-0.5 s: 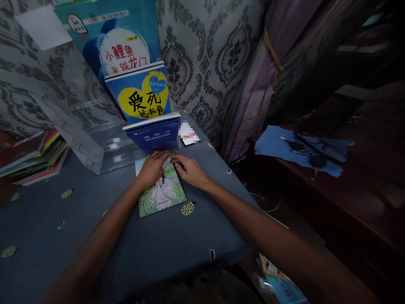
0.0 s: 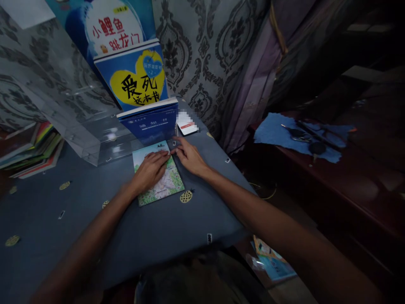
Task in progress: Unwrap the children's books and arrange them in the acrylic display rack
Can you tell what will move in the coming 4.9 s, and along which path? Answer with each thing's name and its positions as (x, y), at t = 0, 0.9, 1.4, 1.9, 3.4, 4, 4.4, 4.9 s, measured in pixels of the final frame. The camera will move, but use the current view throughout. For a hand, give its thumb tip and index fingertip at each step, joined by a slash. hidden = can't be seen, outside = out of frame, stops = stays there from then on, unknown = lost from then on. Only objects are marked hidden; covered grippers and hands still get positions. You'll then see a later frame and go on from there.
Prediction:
light green book with a girl on the cover: (158, 172) (157, 171) (157, 170) (156, 173) (156, 174) (157, 172) (160, 169) (165, 159)
left hand: (165, 164)/(173, 157) (169, 195)/(185, 191) (170, 196)/(183, 192) (143, 178)/(154, 173) (135, 168)/(135, 160) (134, 166)/(136, 156) (138, 163)/(138, 153) (143, 153)/(141, 143)
right hand: (176, 150)/(169, 139) (171, 155)/(164, 149) (169, 161)/(163, 154) (168, 163)/(163, 155) (164, 159)/(163, 155) (164, 158)/(167, 156) (168, 152)/(171, 152) (175, 141)/(177, 142)

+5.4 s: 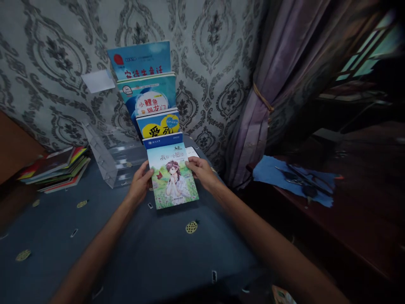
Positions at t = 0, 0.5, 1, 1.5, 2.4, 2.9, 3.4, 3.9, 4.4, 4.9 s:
light green book with a girl on the cover: (172, 176) (166, 158) (164, 145) (161, 143) (163, 151) (166, 156) stops
left hand: (157, 169)/(155, 160) (153, 152)/(149, 144) (150, 141)/(145, 128) (147, 143)/(142, 130) (147, 151)/(144, 139) (151, 155)/(148, 149) (150, 158)/(150, 156) stops
right hand: (182, 163)/(186, 165) (178, 146)/(178, 147) (179, 136)/(178, 133) (177, 136)/(175, 133) (178, 144)/(175, 142) (183, 149)/(181, 143) (183, 148)/(179, 146) stops

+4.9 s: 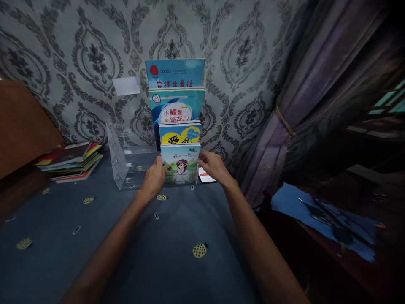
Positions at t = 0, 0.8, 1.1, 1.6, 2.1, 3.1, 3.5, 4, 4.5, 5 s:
book with blue-purple front and brown back: (72, 153) (72, 153) (72, 153) (72, 153) (71, 151) (69, 161) (71, 175) (74, 203) (84, 201) (81, 219)
left hand: (163, 166)/(165, 164) (163, 162)/(160, 156) (162, 166)/(158, 158) (86, 165)/(86, 162) (74, 161)/(78, 157) (73, 173)/(76, 162) (73, 188)/(78, 174) (57, 225)/(80, 204) (92, 181)/(91, 178) (101, 195)/(104, 188)
right hand: (197, 161)/(194, 159) (202, 155)/(202, 151) (202, 149)/(203, 143) (152, 212)/(151, 214) (152, 226)/(147, 227) (151, 228)/(146, 232) (153, 229)/(147, 231) stops

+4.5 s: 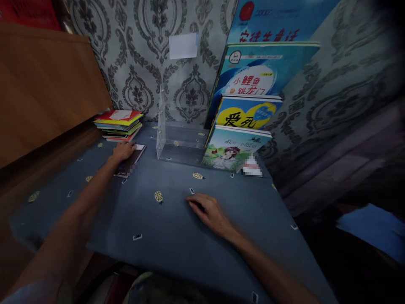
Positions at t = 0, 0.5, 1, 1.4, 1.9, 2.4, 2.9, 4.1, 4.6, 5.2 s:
book with blue-purple front and brown back: (127, 160) (128, 174) (151, 192) (187, 198) (191, 197) (197, 197) (208, 201) (198, 194) (207, 196) (208, 199)
left hand: (136, 145)/(134, 143) (144, 159)/(145, 154) (168, 181)/(169, 171) (202, 194)/(207, 181) (196, 177)/(203, 173) (207, 205)/(208, 190) (212, 214)/(214, 204) (184, 180)/(181, 177) (192, 190)/(190, 184) (192, 223)/(201, 211)
right hand: (191, 202)/(184, 203) (191, 203)/(184, 203) (191, 203)/(185, 201) (180, 228)/(185, 229) (201, 193)/(198, 183) (215, 193)/(206, 185) (222, 192)/(214, 186) (219, 201)/(213, 201) (223, 194)/(216, 190) (209, 208)/(199, 201)

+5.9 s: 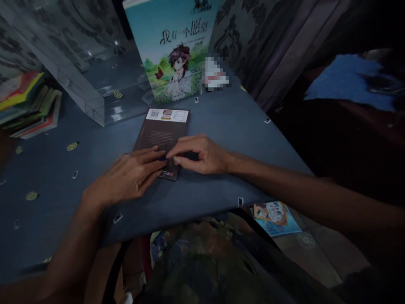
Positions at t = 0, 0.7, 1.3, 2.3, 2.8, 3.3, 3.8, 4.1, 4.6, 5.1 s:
book with blue-purple front and brown back: (159, 142) (163, 143) (183, 150) (185, 152) (181, 157) (176, 147) (146, 108) (164, 145) stops
left hand: (160, 171)/(169, 164) (150, 144)/(153, 138) (166, 127)/(168, 118) (171, 129)/(167, 118) (175, 124)/(161, 125) (158, 111)/(143, 121) (105, 120)/(108, 111) (140, 176)/(152, 174) (167, 118)/(171, 113) (188, 125)/(199, 119)
right hand: (174, 158)/(166, 161) (171, 156)/(174, 160) (172, 130)/(167, 117) (179, 137)/(175, 120) (201, 165)/(191, 148) (206, 162)/(200, 142) (200, 109)/(187, 103) (201, 121)/(183, 123) (212, 121)/(195, 97) (212, 118)/(199, 92)

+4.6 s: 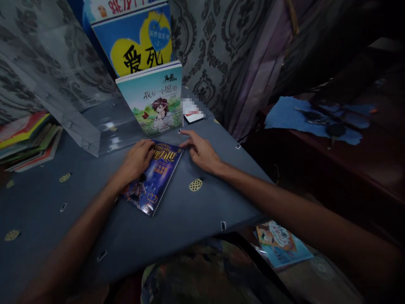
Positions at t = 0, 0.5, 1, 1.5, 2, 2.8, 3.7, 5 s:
book with blue-purple front and brown back: (151, 176) (150, 173) (150, 173) (150, 173) (152, 174) (150, 170) (152, 165) (151, 168)
left hand: (153, 150)/(158, 145) (171, 155)/(181, 149) (178, 160)/(174, 158) (178, 158)/(174, 158) (149, 167)/(149, 157) (143, 166)/(147, 158) (165, 194)/(169, 182) (159, 186)/(165, 175)
right hand: (192, 151)/(176, 133) (191, 149)/(178, 129) (193, 147)/(181, 127) (195, 146)/(182, 125) (188, 150)/(173, 135) (172, 149)/(165, 145) (168, 159)/(158, 157) (157, 166)/(156, 142)

